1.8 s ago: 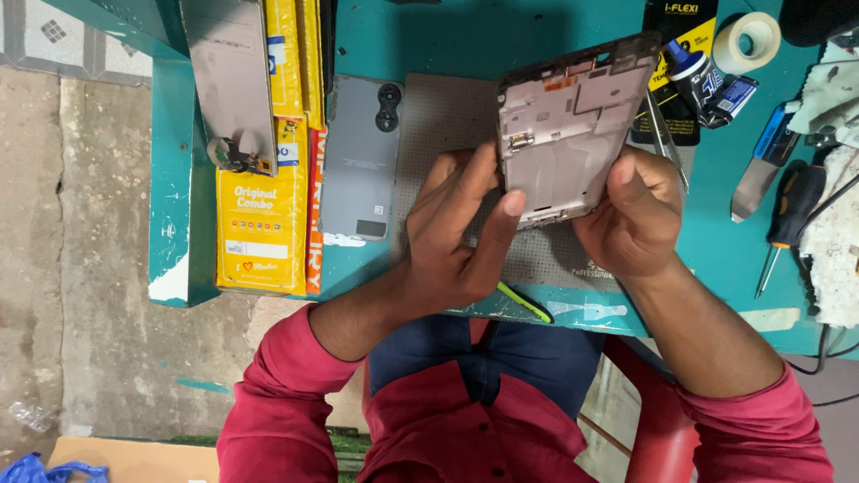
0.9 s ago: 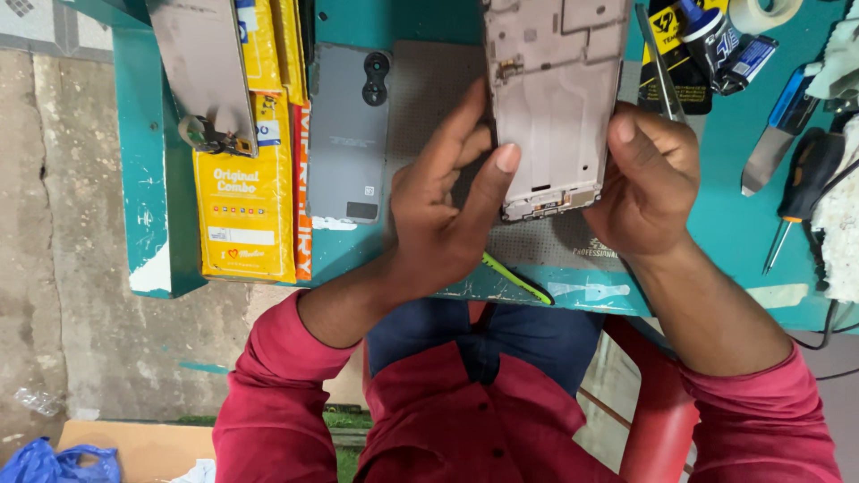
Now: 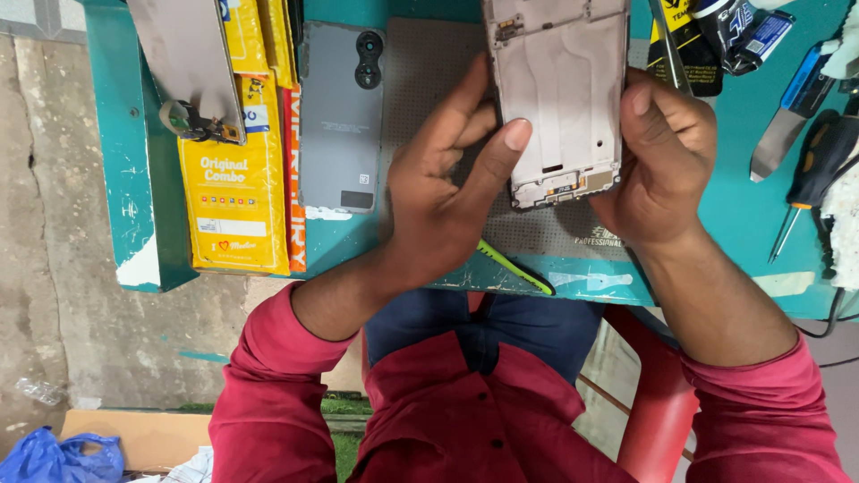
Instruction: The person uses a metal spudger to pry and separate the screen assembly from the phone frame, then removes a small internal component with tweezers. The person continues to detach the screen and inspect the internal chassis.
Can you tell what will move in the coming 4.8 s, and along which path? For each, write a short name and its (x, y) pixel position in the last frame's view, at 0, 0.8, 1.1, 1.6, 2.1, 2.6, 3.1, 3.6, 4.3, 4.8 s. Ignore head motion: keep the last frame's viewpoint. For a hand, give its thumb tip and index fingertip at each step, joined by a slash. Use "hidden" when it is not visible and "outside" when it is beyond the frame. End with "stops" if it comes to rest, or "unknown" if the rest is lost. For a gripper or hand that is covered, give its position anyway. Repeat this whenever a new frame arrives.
silver phone frame: (556, 78) (540, 73) (511, 72) (493, 73) (489, 70) (476, 60) (475, 47) (467, 50) (479, 54) (500, 58)
green and black toothbrush: (505, 263) (505, 263) (505, 263) (466, 254) (590, 34) stops
metal tweezers: (668, 47) (668, 47) (668, 47) (668, 47) (686, 59) (701, 69) (697, 101) (641, 147) (634, 164) (628, 127)
left hand: (517, 138)/(492, 61) (521, 124)/(509, 85) (492, 113)/(483, 77) (478, 108)/(462, 69) (475, 107)/(455, 63) (480, 109)/(445, 58) (474, 110)/(454, 67) (466, 104)/(445, 67) (470, 102)/(456, 68) (483, 112)/(471, 77)
right hand: (647, 97)/(585, 108) (640, 86)/(577, 85) (553, 141)/(545, 166) (476, 272)/(507, 256) (663, 71)/(681, 55) (747, 62)/(739, 53) (708, 117)/(750, 70) (644, 149)/(664, 121) (623, 125)/(640, 130) (615, 118)/(646, 106)

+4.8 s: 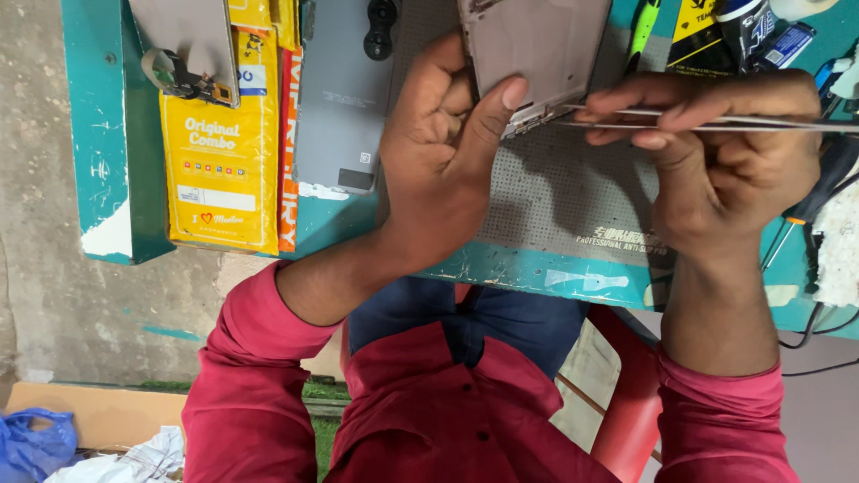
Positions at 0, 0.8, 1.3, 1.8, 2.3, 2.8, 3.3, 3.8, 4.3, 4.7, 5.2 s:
silver phone frame: (534, 38) (483, 28) (486, 25) (456, 33) (442, 65) (444, 89) (450, 129) (465, 149) (503, 161) (541, 189) (567, 209)
metal tweezers: (718, 123) (708, 125) (695, 201) (611, 244) (619, 236) (619, 230) (617, 228) (608, 221) (603, 213) (591, 260) (621, 269)
left hand: (510, 96)/(498, 56) (466, 61)/(441, 23) (487, 79)/(436, 12) (522, 128)/(467, 56) (537, 163)/(546, 156) (545, 177)/(554, 177) (549, 187)/(568, 187) (566, 181)/(591, 169) (565, 174)/(503, 140) (563, 183)/(506, 154) (572, 181)/(518, 161)
right hand: (654, 115)/(688, 104) (675, 140)/(722, 111) (621, 152)/(656, 145) (564, 181)/(583, 185) (581, 188)/(599, 193) (583, 186)/(598, 189) (581, 181)/(594, 183) (578, 173)/(591, 188) (581, 163)/(576, 170) (576, 163)/(573, 155) (588, 188)/(617, 159)

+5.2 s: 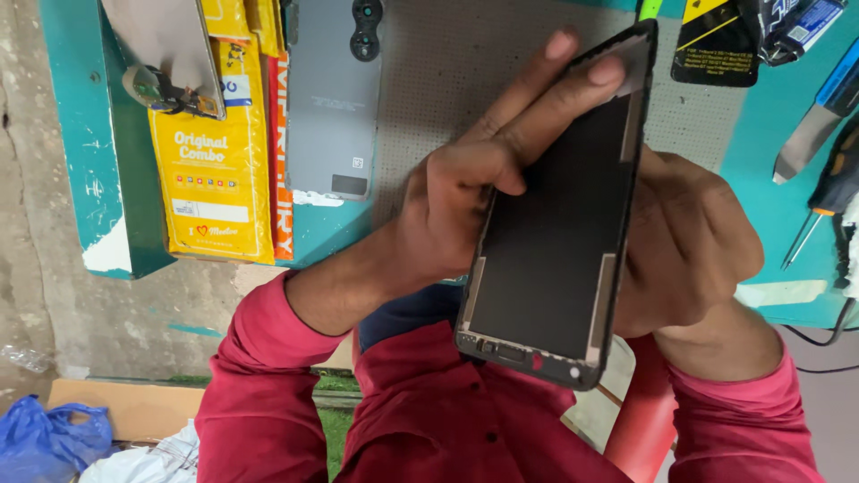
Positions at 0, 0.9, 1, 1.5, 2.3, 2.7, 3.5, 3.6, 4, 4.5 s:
silver phone frame: (557, 221) (530, 219) (525, 219) (400, 109) (680, 201) (605, 192) (604, 183) (602, 180) (600, 171) (595, 170)
metal tweezers: (591, 301) (611, 325) (617, 328) (712, 183) outside outside (735, 240) (747, 249) (795, 201) (705, 247)
left hand: (564, 191)/(504, 171) (550, 191)/(498, 169) (541, 179)/(501, 164) (508, 124)/(501, 75) (551, 201)/(577, 161) (573, 187)/(588, 151) (580, 190)/(549, 187) (580, 192)/(552, 185) (577, 171)/(564, 159) (572, 175)/(565, 156)
right hand: (580, 198)/(610, 169) (604, 181)/(631, 186) (605, 186)/(631, 192) (635, 112)/(643, 67) (810, 94)/(772, 104) (816, 139)/outside (647, 180)/(691, 177) (650, 185)/(705, 183) (707, 166)/(756, 137) (618, 219)/(673, 185)

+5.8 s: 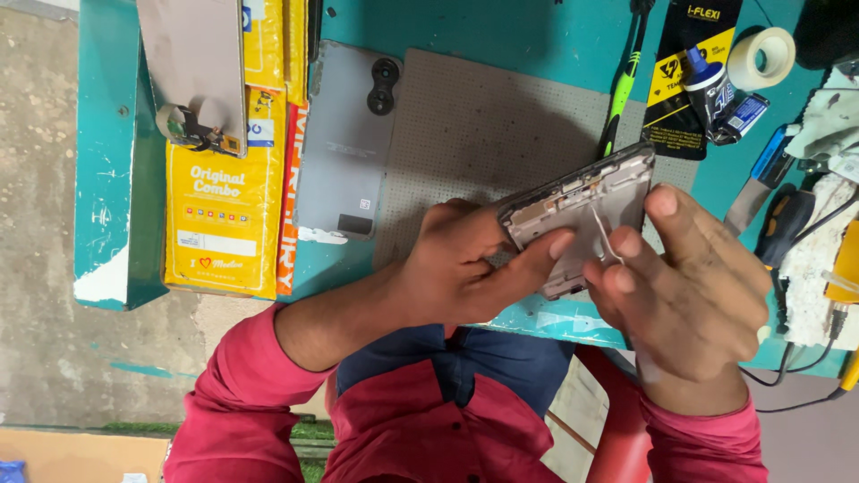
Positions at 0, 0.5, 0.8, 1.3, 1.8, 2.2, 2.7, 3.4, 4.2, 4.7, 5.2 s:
silver phone frame: (584, 217) (578, 216) (577, 214) (579, 217) (580, 215) (573, 226) (531, 253) (534, 243) (626, 347) (613, 270) (599, 259)
metal tweezers: (611, 248) (608, 248) (604, 250) (602, 249) (601, 252) (783, 213) (503, 162) (567, 114) stops
thin metal pry blade: hidden hidden hidden hidden hidden hidden hidden hidden (771, 356) (733, 221) (705, 190)
left hand: (557, 246)/(573, 209) (558, 246)/(570, 209) (556, 247)/(566, 216) (555, 244)/(566, 216) (557, 239)/(560, 217) (548, 223)/(551, 199) (507, 242)/(510, 225) (512, 214)/(518, 190) (617, 325)/(627, 293) (615, 232)/(628, 206) (607, 207)/(626, 181)
right hand: (581, 241)/(608, 248) (583, 257)/(586, 260) (572, 258)/(576, 263) (582, 257)/(589, 264) (582, 238)/(593, 253) (834, 229)/(806, 175) (568, 202)/(567, 183) (835, 305)/outside (798, 381)/(808, 363) (760, 227)/(776, 211) (689, 167)/(726, 167)

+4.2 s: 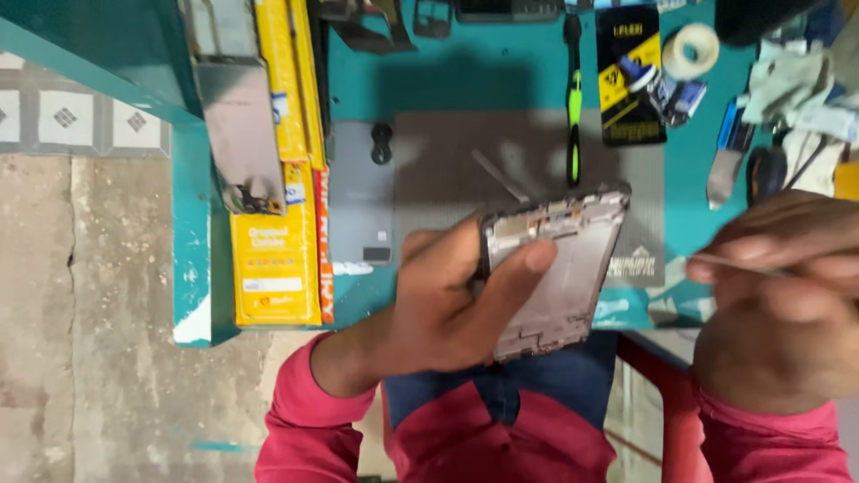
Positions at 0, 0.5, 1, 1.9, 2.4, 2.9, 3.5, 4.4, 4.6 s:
silver phone frame: (557, 275) (523, 210) (517, 207) (526, 191) (526, 192) (525, 184) (521, 189) (507, 186) (507, 185)
thin metal pry blade: (745, 266) (619, 144) (609, 128) (610, 112) (608, 115) (586, 114) (578, 117) (542, 142) (536, 142)
left hand: (541, 256)/(550, 229) (511, 178)/(525, 157) (504, 161)/(526, 138) (514, 164)/(524, 141) (514, 163)/(522, 146) (514, 153)/(521, 133) (509, 159)/(518, 133) (498, 152)/(509, 138) (498, 152)/(508, 139)
right hand: (775, 283)/(784, 263) (635, 140)/(655, 125) (588, 113)/(621, 103) (602, 100)/(634, 100) (603, 98)/(637, 100) (594, 115)/(617, 105) (583, 122)/(617, 111) (554, 176)/(547, 184) (555, 180)/(537, 185)

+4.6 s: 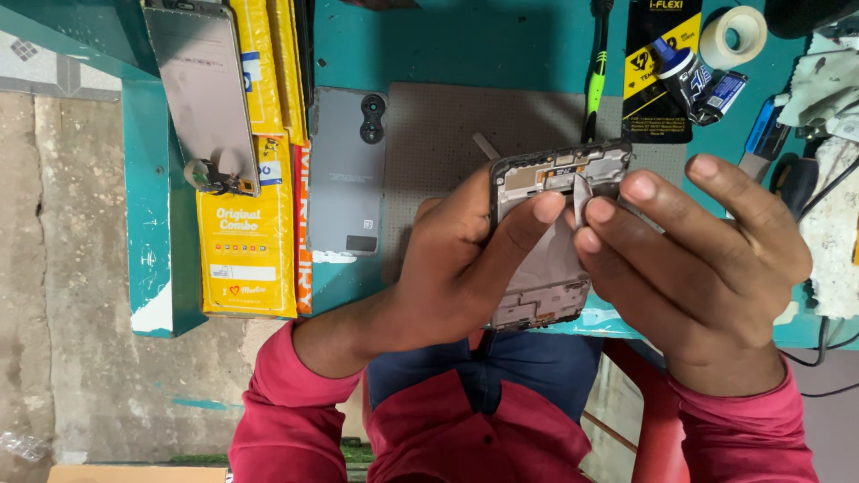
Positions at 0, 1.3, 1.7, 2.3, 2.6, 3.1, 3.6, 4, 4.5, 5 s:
silver phone frame: (550, 241) (558, 242) (561, 243) (559, 245) (560, 245) (559, 245) (563, 241) (562, 236) (547, 251) (542, 257)
thin metal pry blade: (581, 199) (591, 199) (595, 200) (593, 202) (595, 205) (595, 203) (605, 198) (711, 184) (733, 139) (723, 138)
left hand: (548, 210)/(556, 193) (556, 217)/(562, 192) (560, 220)/(567, 195) (559, 221)/(570, 190) (561, 220)/(570, 198) (559, 218)/(570, 200) (559, 218)/(568, 192) (550, 222)/(565, 196) (536, 198)/(570, 186) (537, 191)/(585, 191)
right hand: (595, 238)/(577, 242) (578, 224)/(594, 220) (592, 230)/(585, 247) (594, 232)/(590, 247) (598, 240)/(593, 253) (600, 232)/(600, 234) (613, 227)/(606, 241) (691, 171)/(727, 185) (700, 129)/(755, 134) (692, 134)/(743, 137)

